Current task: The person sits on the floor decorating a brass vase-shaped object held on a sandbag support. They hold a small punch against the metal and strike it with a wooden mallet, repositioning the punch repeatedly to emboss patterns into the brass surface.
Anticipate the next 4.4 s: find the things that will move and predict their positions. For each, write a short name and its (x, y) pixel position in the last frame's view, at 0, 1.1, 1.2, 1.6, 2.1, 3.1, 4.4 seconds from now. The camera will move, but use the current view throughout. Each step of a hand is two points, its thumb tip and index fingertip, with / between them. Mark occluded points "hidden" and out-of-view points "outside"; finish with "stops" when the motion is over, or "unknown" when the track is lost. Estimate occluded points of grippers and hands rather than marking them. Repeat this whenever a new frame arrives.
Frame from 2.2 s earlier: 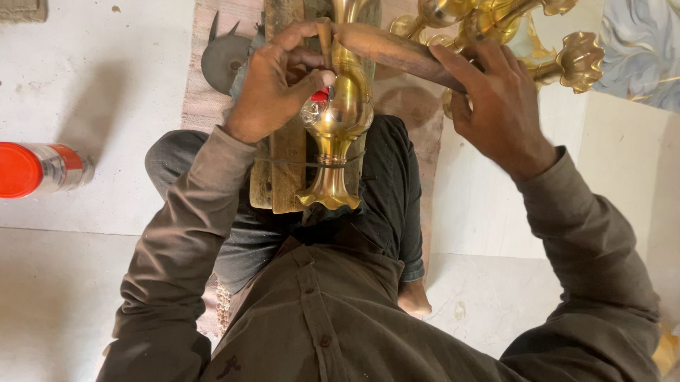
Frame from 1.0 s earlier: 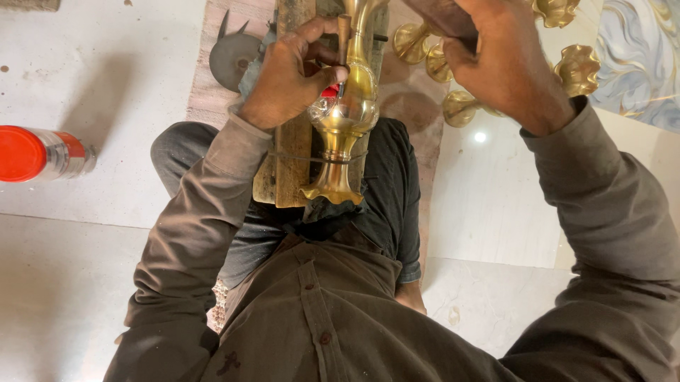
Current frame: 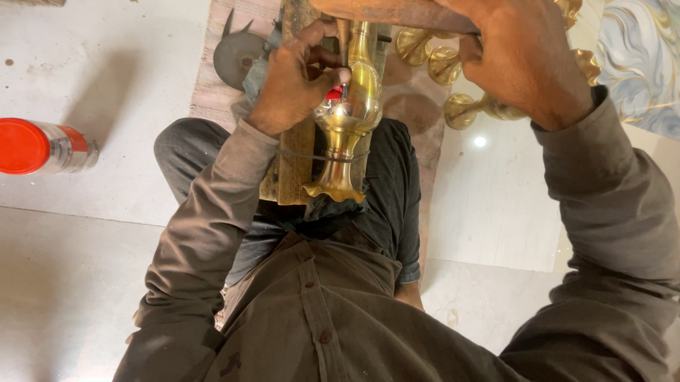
wooden mallet: (409, 12) (397, 14) (429, 6) (391, 19) (388, 25) (382, 35) (361, 48)
small metal punch: (344, 51) (340, 57) (339, 58) (335, 69) (332, 76) (329, 84) (329, 93)
left hand: (348, 73)/(346, 29) (344, 78)/(335, 34) (343, 81)/(331, 37) (343, 89)/(326, 46) (342, 92)/(319, 51) (338, 99)/(313, 60) (338, 105)/(317, 73)
right hand: (465, 38)/outside (475, 32)/outside (474, 28)/outside (474, 30)/outside (468, 32)/outside (457, 53)/(404, 18) (442, 74)/(394, 37)

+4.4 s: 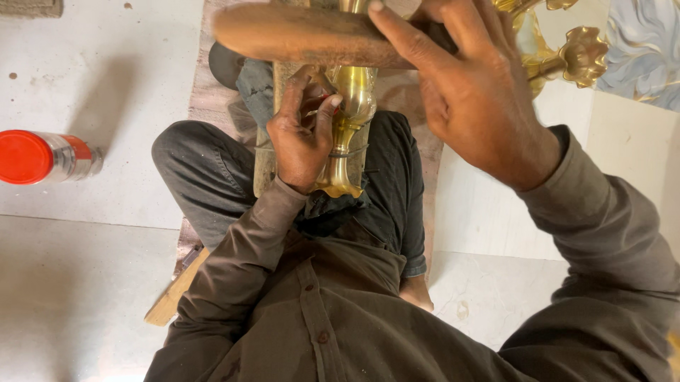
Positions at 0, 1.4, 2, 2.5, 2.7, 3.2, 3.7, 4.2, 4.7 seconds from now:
wooden mallet: (351, 38) (362, 54) (356, 63) (346, 62) (356, 70) (361, 88) (396, 89) (391, 110) (399, 100)
small metal punch: (325, 87) (327, 92) (329, 97) (329, 99) (328, 99) (323, 97) (318, 95) (333, 57) (368, 64)
left hand: (335, 99)/(312, 67) (336, 105)/(319, 77) (339, 107)/(324, 83) (340, 107)/(329, 90) (339, 111)/(326, 86) (338, 114)/(333, 103) (324, 100)/(318, 90) (338, 72)/(334, 35) (366, 82)/(377, 45)
right hand: (437, 61)/(384, 25) (452, 64)/(398, 36) (448, 70)/(395, 43) (434, 84)/(399, 53) (443, 78)/(397, 49) (430, 83)/(399, 56) (447, 115)/(425, 85) (404, 156)/(414, 114) (414, 141)/(423, 99)

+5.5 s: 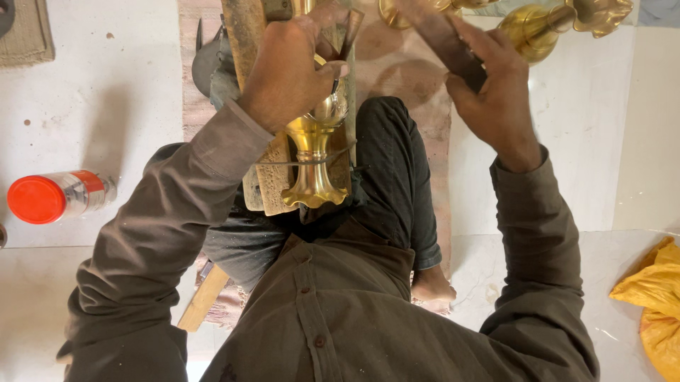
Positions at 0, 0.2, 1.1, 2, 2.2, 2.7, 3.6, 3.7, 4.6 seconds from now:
wooden mallet: (441, 37) (420, 30) (422, 37) (421, 50) (435, 59) (423, 55) (428, 69) (456, 71) (478, 86)
small metal punch: (348, 45) (349, 43) (355, 44) (362, 49) (363, 51) (366, 55) (375, 65) (376, 67) (379, 86)
left hand: (346, 65)/(347, 10) (346, 64)/(347, 19) (350, 68)/(352, 24) (354, 74)/(367, 34) (354, 74)/(366, 28) (354, 76)/(362, 43) (361, 82)/(347, 70) (361, 84)/(346, 70) (360, 100)/(349, 83)
right hand: (453, 76)/(457, 23) (454, 72)/(448, 15) (449, 80)/(440, 25) (444, 101)/(442, 49) (439, 98)/(447, 60) (443, 105)/(443, 53) (440, 124)/(451, 73) (439, 127)/(464, 78) (428, 144)/(468, 108)

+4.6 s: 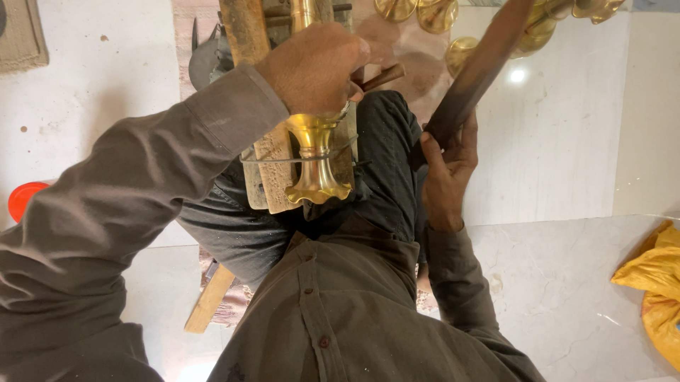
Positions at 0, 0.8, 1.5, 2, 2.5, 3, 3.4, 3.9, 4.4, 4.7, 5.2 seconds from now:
wooden mallet: (476, 76) (439, 100) (469, 90) (478, 97) (429, 111) (435, 114) (435, 122) (434, 122) (457, 125) (482, 133) (466, 139)
small metal punch: (377, 81) (382, 84) (381, 83) (382, 86) (383, 90) (383, 91) (382, 95) (381, 98) (381, 99) (380, 104) (376, 109)
left hand: (358, 95)/(346, 79) (361, 98)/(352, 81) (360, 97)/(359, 78) (361, 98)/(357, 80) (360, 99)/(358, 82) (361, 101)/(361, 84) (359, 103)/(372, 81) (358, 110)/(385, 85) (355, 111)/(390, 85) (356, 112)/(378, 92) (343, 108)/(392, 96)
right hand: (427, 137)/(466, 99) (427, 146)/(451, 107) (428, 147)/(460, 112) (425, 150)/(462, 119) (415, 154)/(433, 125) (422, 160)/(440, 128) (416, 160)/(435, 138) (422, 165)/(448, 131) (423, 163)/(451, 136) (428, 171)/(470, 147) (421, 175)/(458, 149)

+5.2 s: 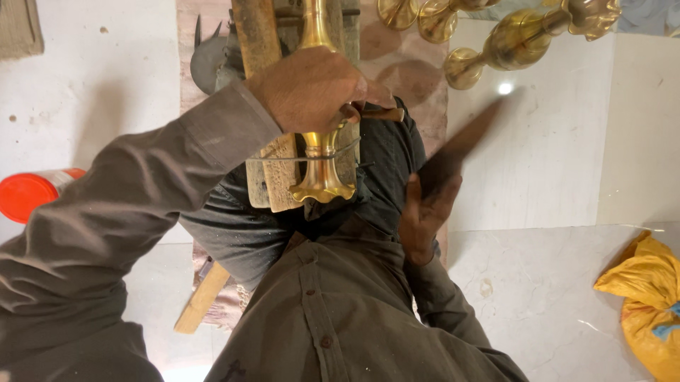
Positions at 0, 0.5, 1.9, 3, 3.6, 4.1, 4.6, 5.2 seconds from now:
wooden mallet: (462, 146) (415, 125) (340, 90) (351, 159) (333, 225) (370, 240) (418, 91) (413, 91)
small metal punch: (377, 114) (332, 64) hidden (307, 123) (313, 168) (331, 187) (321, 65) (326, 62)
left hand: (344, 111)/(393, 101) (330, 77)/(342, 51) (323, 112)/(314, 96) (320, 141)/(308, 114) (323, 179)/(312, 154) (339, 198)/(326, 172) (325, 81)/(320, 44) (328, 80)/(316, 33)
right hand: (417, 180)/(454, 156) (406, 173)/(429, 137) (411, 109)/(371, 82) (352, 179)/(361, 171) (361, 213)/(359, 203) (352, 230)/(363, 214) (428, 142)/(435, 111) (460, 107)/(442, 66)

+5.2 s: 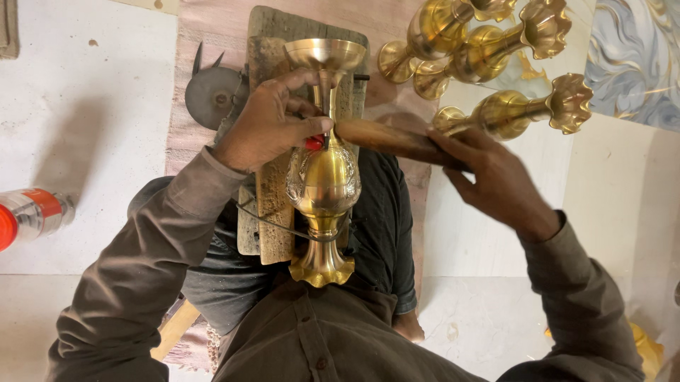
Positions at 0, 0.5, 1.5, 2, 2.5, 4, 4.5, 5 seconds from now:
wooden mallet: (404, 144) (404, 50) (406, 46) (419, 49) (403, 62) (443, 76) (445, 75) (433, 90)
small metal punch: (325, 106) (328, 94) (338, 92) (342, 93) (345, 91) (354, 97) stops
left hand: (325, 125)/(318, 77) (327, 116)/(318, 70) (337, 114)/(335, 65) (340, 114)/(340, 67) (341, 114)/(343, 67) (347, 118)/(359, 70) (349, 117)/(361, 68) (352, 121)/(366, 73)
right hand: (445, 165)/(433, 126) (442, 105)/(435, 52) (425, 94)/(416, 43) (431, 95)/(436, 37) (425, 105)/(424, 52) (440, 120)/(452, 65) (447, 124)/(458, 71) (450, 126)/(453, 75)

